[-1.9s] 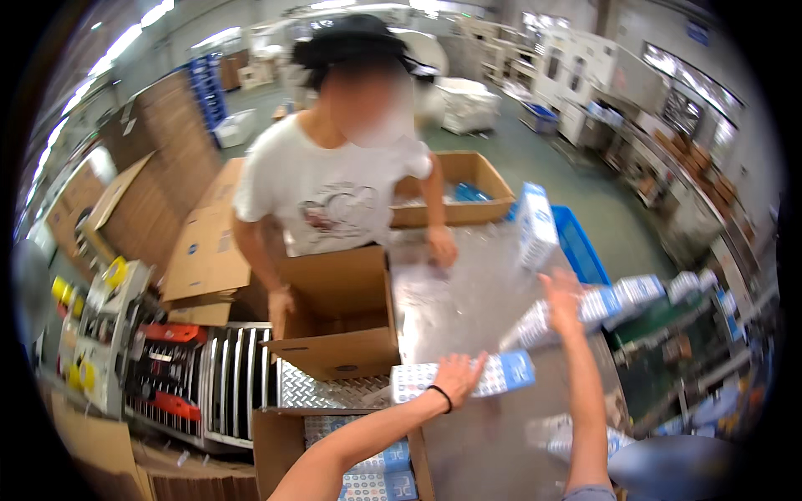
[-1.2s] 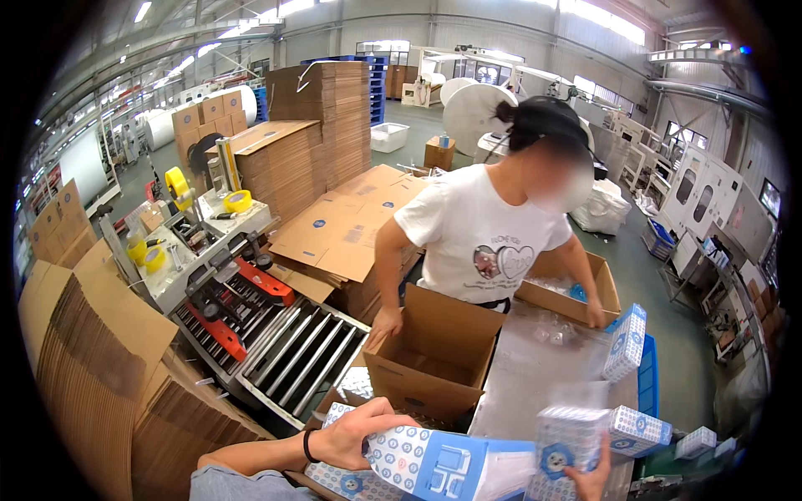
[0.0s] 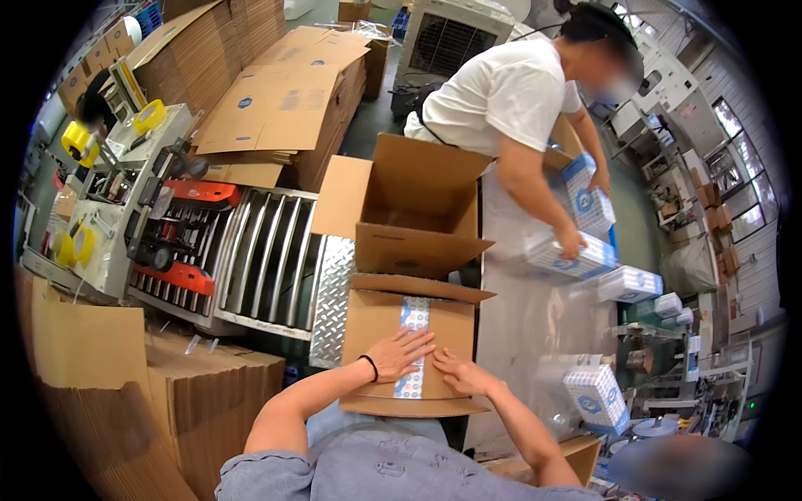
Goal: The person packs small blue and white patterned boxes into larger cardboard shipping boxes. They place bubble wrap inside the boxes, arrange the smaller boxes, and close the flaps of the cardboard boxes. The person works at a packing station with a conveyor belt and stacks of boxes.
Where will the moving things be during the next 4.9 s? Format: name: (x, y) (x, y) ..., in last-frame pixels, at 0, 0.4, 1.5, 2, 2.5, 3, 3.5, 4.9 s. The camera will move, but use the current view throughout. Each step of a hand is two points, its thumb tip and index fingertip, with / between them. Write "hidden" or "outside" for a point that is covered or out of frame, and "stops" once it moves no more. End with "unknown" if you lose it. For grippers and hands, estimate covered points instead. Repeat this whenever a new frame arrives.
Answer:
cardboard shipping box: (411, 348) (410, 351) (334, 325) (216, 212) (174, 200) (152, 252) (152, 252) hidden
left hand: (414, 366)/(424, 337) (420, 369)/(430, 343) (314, 283)/(312, 266) (244, 212)/(235, 193) (210, 206)/(200, 193) (207, 274)/(205, 258) unknown
right hand: (450, 371)/(439, 355) (454, 351)/(442, 335) (419, 338)/(424, 327) (306, 224)/(321, 219) (249, 199)/(261, 188) (379, 345)/(384, 344) (368, 348)/(364, 337) (423, 330)/(407, 310)

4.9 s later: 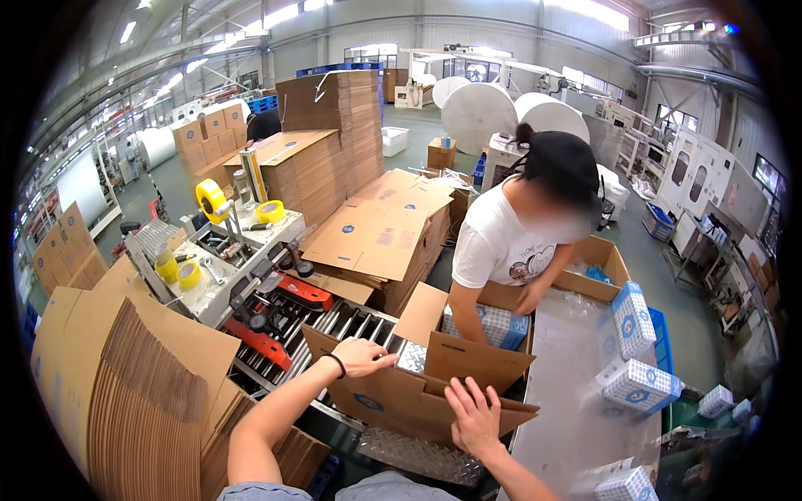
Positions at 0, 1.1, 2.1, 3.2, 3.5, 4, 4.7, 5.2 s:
cardboard shipping box: (414, 395) (450, 436) (440, 431) (439, 426) stops
left hand: (392, 364)/(385, 354) (442, 469)/(464, 446) (394, 408)/(388, 382) (394, 378)/(383, 348) outside/(528, 500) outside outside outside
right hand: (461, 412)/(451, 393) (490, 444)/(486, 438) (359, 441)/(375, 434) outside outside outside outside unknown

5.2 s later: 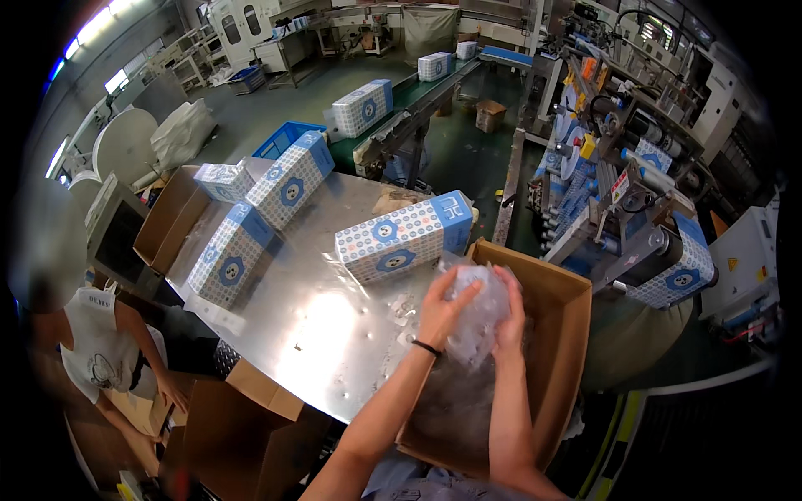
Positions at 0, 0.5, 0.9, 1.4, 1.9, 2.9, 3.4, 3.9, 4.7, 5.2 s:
blue and white patterned pack: (232, 254) (232, 254) (232, 254) (232, 254) (232, 254) (233, 291) (231, 419) (324, 451) hidden hidden
blue and white patterned pack: (291, 179) (291, 179) (291, 179) (291, 179) (291, 179) (294, 281) (235, 266) (232, 425) (246, 425) hidden
blue and white patterned pack: (362, 108) (362, 108) (362, 108) (362, 108) (362, 108) (362, 108) (362, 108) (362, 108) (213, 300) (174, 386)
blue and white patterned pack: (435, 66) (435, 66) (435, 66) (435, 66) (435, 66) (435, 66) (435, 66) (435, 66) (262, 192) (259, 267)
bunch of clear plastic wrap: (474, 313) (423, 307) (401, 322) (372, 325) stops
left hand: (473, 286)/(462, 275) (408, 274)/(409, 268) (380, 277)/(391, 271) (174, 438)/(156, 433) (244, 480)/(238, 474) (210, 293)/(192, 274) (197, 445)/(176, 422) (317, 454)/(311, 436) (262, 325)/(236, 291) (206, 420)/(201, 404)
right hand: (511, 286)/(495, 271) (445, 292)/(453, 280) (415, 300)/(415, 283) (428, 236)/(409, 197) (401, 231)/(416, 189) (298, 303)/(261, 279) (248, 273)/(232, 236) (258, 434)/(236, 433) (260, 251)/(236, 240) (260, 280)/(236, 245)

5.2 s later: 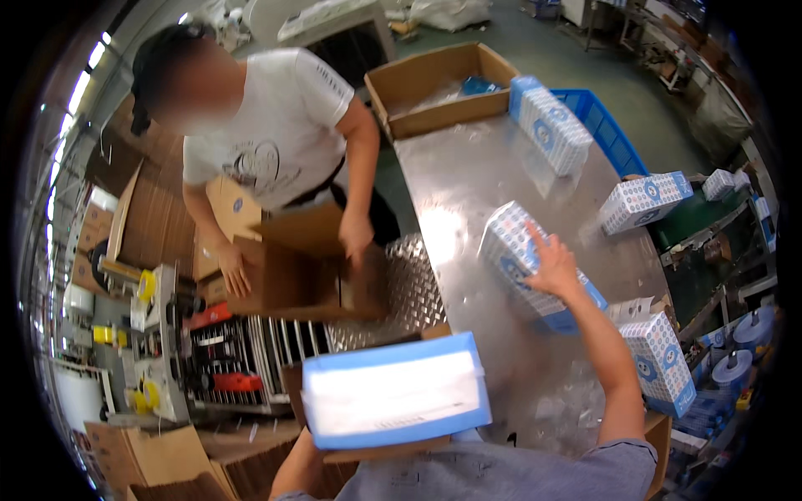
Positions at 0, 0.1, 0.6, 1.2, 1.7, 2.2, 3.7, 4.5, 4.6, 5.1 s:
blue and white patterned pack: (395, 391) (406, 411) (402, 388) (393, 412) (393, 412) hidden hidden hidden hidden hidden
blue and white patterned pack: (539, 266) (540, 270) (320, 406) (374, 367) (374, 367) (374, 367) hidden hidden hidden hidden
blue and white patterned pack: hidden hidden hidden hidden (720, 204) (720, 204) (600, 215) (467, 327) (437, 362) (318, 404)
blue and white patterned pack: hidden hidden hidden hidden (748, 234) (748, 234) (748, 234) (645, 197) (627, 205) (495, 297)
left hand: (373, 399)/(373, 367) (368, 419)/(363, 392) (392, 409)/(394, 386) (404, 372)/(405, 368) (525, 380)/(532, 377) (479, 358)/(474, 357) (445, 383)/(448, 365) (433, 370)/(430, 319) (398, 381)/(386, 337) (362, 401)/(358, 372)
right hand: (528, 277)/(533, 220) (539, 275)/(550, 221) (367, 400)/(328, 390) (445, 363)/(439, 355) (584, 352)/(590, 345) (560, 368)/(569, 371) (592, 204)/(583, 181) (657, 202)/(653, 176) (636, 203)/(630, 175) (533, 277)/(541, 224)

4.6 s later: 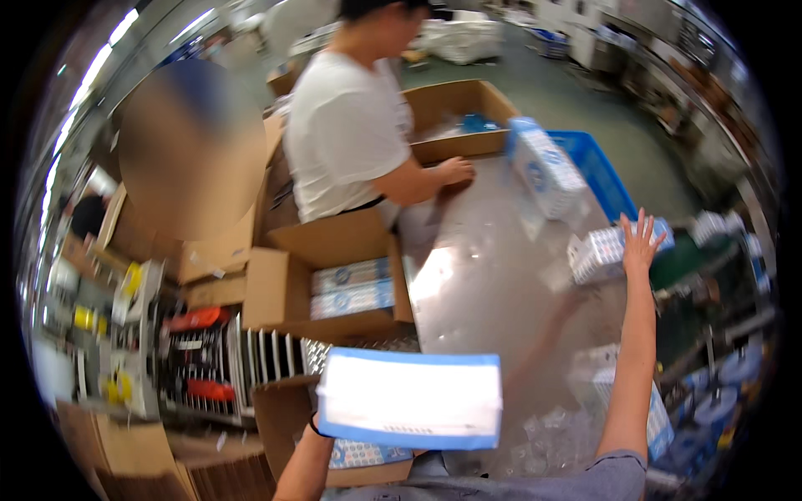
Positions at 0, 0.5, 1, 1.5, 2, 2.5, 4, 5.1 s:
cardboard shipping box: (328, 432) (328, 432) (328, 432) (315, 431) (291, 422) (291, 418) (194, 347) (126, 419)
blue and white patterned pack: (409, 398) (290, 425) (289, 440) (191, 441) (191, 441) (191, 441) hidden hidden
blue and white patterned pack: (617, 249) (474, 337) (258, 398) (257, 401) (293, 391) (303, 385) hidden hidden
left hand: (372, 410)/(363, 365) (335, 425)/(334, 396) (341, 444)/(341, 415) (278, 429)/(265, 412) (261, 427)/(247, 411) (294, 408)/(284, 385) (219, 344)/(210, 331) unknown
right hand: (626, 247)/(622, 218) (516, 317)/(528, 265) (329, 399)/(305, 371) (310, 400)/(299, 371) (322, 389)/(311, 362) (331, 406)/(309, 390) (252, 327)/(261, 313) (330, 404)/(326, 399)

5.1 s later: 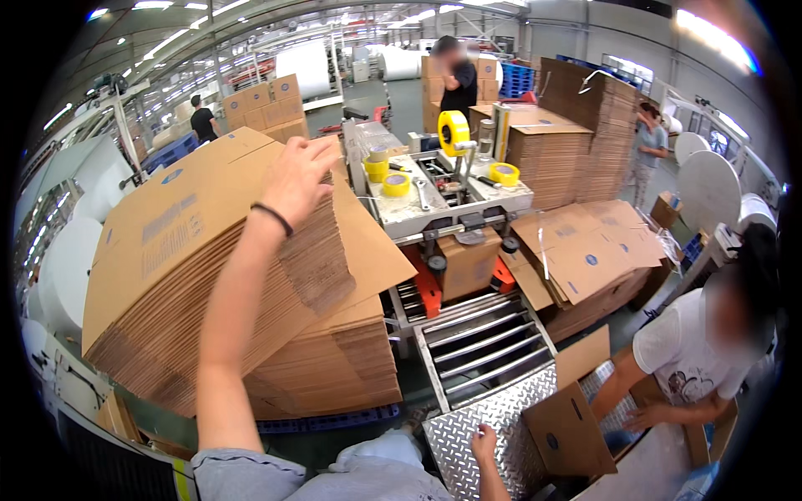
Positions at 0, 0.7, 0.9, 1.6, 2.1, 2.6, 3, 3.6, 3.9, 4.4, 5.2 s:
cardboard shipping box: (188, 213) (373, 145) (615, 361) (530, 449) (535, 478) (529, 494) (502, 418) (524, 481) (518, 497) outside outside
left hand: (327, 188)/(335, 168) (647, 312)/(658, 298) (648, 275)/(651, 261) (524, 380)/(523, 371) (515, 474)/(517, 465) (518, 484)/(550, 473) (480, 356)/(488, 356) (506, 437)/(516, 423) (486, 406)/(493, 403) (578, 484)/(601, 474) (621, 500)/(654, 479)
right hand: (473, 433)/(476, 427) (534, 410)/(572, 385) (549, 421)/(577, 411) (548, 496)/(546, 492) outside/(544, 490) outside (508, 500)/(511, 496) (479, 462)/(485, 464) outside outside outside

